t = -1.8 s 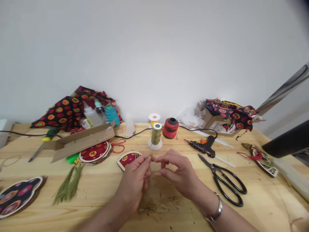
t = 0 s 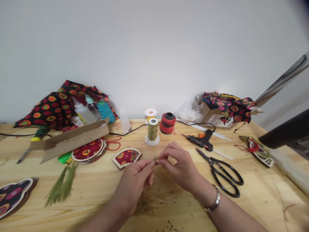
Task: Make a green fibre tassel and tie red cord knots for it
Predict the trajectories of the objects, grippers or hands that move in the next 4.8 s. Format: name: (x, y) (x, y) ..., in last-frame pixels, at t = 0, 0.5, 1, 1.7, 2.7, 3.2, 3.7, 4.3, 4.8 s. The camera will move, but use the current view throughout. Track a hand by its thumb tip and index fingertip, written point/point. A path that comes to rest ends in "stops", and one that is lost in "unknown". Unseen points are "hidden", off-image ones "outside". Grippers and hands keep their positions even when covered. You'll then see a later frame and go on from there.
right hand: (160, 159)/(160, 163) (164, 148)/(160, 155) (154, 166)/(155, 158) (156, 162)/(156, 159) (157, 166)/(156, 164) (158, 160)/(162, 163) (158, 159)/(163, 164) (158, 159)/(161, 160) (160, 159)/(161, 164)

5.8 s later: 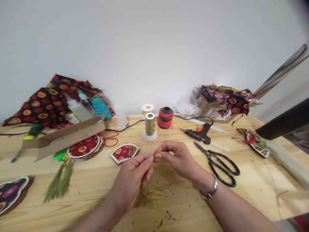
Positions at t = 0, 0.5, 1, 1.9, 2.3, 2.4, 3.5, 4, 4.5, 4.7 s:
bundle of green fibre threads: (154, 155) (155, 155) (155, 156) (153, 158) (154, 158) (155, 157) (177, 143) (153, 155) (146, 176) (148, 177)
left hand: (153, 156)/(158, 161) (154, 157)/(158, 161) (155, 157)/(158, 162) (155, 158)/(155, 170) (156, 159)/(159, 166) (156, 159)/(159, 168) (159, 164)/(163, 169) (155, 158)/(154, 165) stops
right hand: (156, 154)/(157, 158) (158, 152)/(159, 157) (159, 149)/(161, 153) (154, 160)/(154, 159) (154, 157)/(158, 161) (155, 156)/(159, 160) (177, 133)/(178, 136) (153, 175)/(150, 180) (147, 217)/(145, 222) (147, 231)/(145, 231)

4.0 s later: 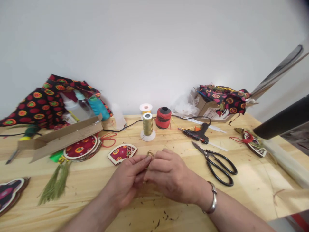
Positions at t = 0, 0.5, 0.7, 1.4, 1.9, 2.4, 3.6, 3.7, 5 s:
bundle of green fibre threads: (150, 155) (143, 176) (145, 177) (144, 169) (141, 193) (141, 194) (138, 190) (140, 189) (141, 184)
large black scissors: (214, 161) (214, 161) (214, 161) (214, 161) (214, 161) (214, 161) (212, 160) (215, 161) (178, 163)
left hand: (152, 158)/(151, 166) (148, 157)/(150, 164) (150, 157)/(151, 164) (151, 157)/(150, 168) (153, 159)/(149, 174) (155, 160)/(158, 163) (151, 160)/(154, 165) (148, 157)/(152, 160) (145, 153)/(147, 157)
right hand: (150, 176)/(147, 181) (144, 218)/(141, 223) (144, 231)/outside (153, 166)/(162, 169) (152, 164)/(152, 164) (152, 157)/(155, 158) (223, 169)/(217, 161) (221, 170)/(214, 160) (178, 154)/(166, 179)

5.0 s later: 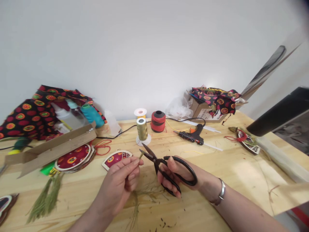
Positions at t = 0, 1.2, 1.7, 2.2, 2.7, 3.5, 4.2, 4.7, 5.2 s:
bundle of green fibre threads: (136, 192) (128, 172) (131, 187) (132, 192) (132, 190) (135, 182) (137, 174) (136, 172) (139, 173)
large black scissors: (168, 169) (169, 210) (218, 172) (218, 169) stops
left hand: (139, 160)/(141, 164) (127, 154)/(129, 156) (133, 156)/(134, 159) (138, 160)/(140, 162) (139, 158)/(142, 161) (139, 159)/(145, 160) (138, 157)/(142, 158) (138, 157)/(143, 159) (142, 162)/(146, 170)
right hand: (170, 159)/(161, 185) (178, 228)/(188, 214) (221, 175)/(221, 174) (160, 159)/(157, 159) (156, 159)/(157, 163) (150, 169)/(149, 174) (150, 173)/(149, 179) (146, 175)/(148, 177) (142, 164)/(142, 167)

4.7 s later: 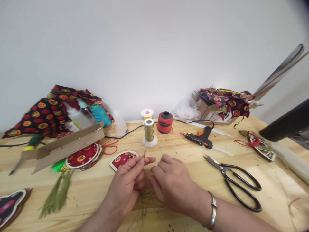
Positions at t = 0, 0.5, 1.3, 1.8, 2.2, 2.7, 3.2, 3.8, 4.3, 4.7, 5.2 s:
bundle of green fibre threads: (144, 174) (148, 175) (151, 166) (154, 168) (148, 168) (149, 164) (147, 161) (133, 154) (150, 169) (151, 167) (149, 167)
left hand: (147, 159)/(151, 160) (151, 164)/(154, 172) (155, 165)/(157, 174) (157, 170)/(161, 169) (152, 165)/(154, 166) (148, 162)/(151, 159) (141, 157)/(143, 158) (136, 153)/(135, 156) (149, 161)/(150, 165) (142, 157)/(142, 150) (141, 160)/(143, 151)
right hand: (154, 177)/(156, 179) (151, 166)/(151, 169) (153, 161)/(161, 166) (153, 164)/(162, 167) (157, 158)/(151, 150) (153, 165)/(146, 170) (152, 164)/(154, 171) (155, 159)/(155, 164) (157, 160)/(153, 164) (158, 158)/(156, 163) (161, 156)/(159, 162)

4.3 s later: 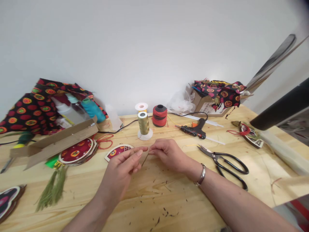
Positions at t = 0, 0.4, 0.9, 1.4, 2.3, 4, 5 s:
bundle of green fibre threads: (144, 160) (145, 158) (143, 158) (148, 156) (146, 154) (134, 175) (128, 169)
large black scissors: (222, 162) (222, 162) (222, 162) (222, 162) (222, 162) hidden (217, 166)
left hand: (142, 152)/(144, 156) (136, 149)/(136, 142) (133, 150)/(135, 142) (150, 162)/(152, 151) (144, 156)/(146, 160) (132, 182)/(130, 195) (127, 173)/(128, 179)
right hand: (151, 151)/(147, 155) (152, 150)/(150, 154) (154, 148)/(153, 153) (153, 153)/(150, 159) (167, 141)/(164, 143) unknown

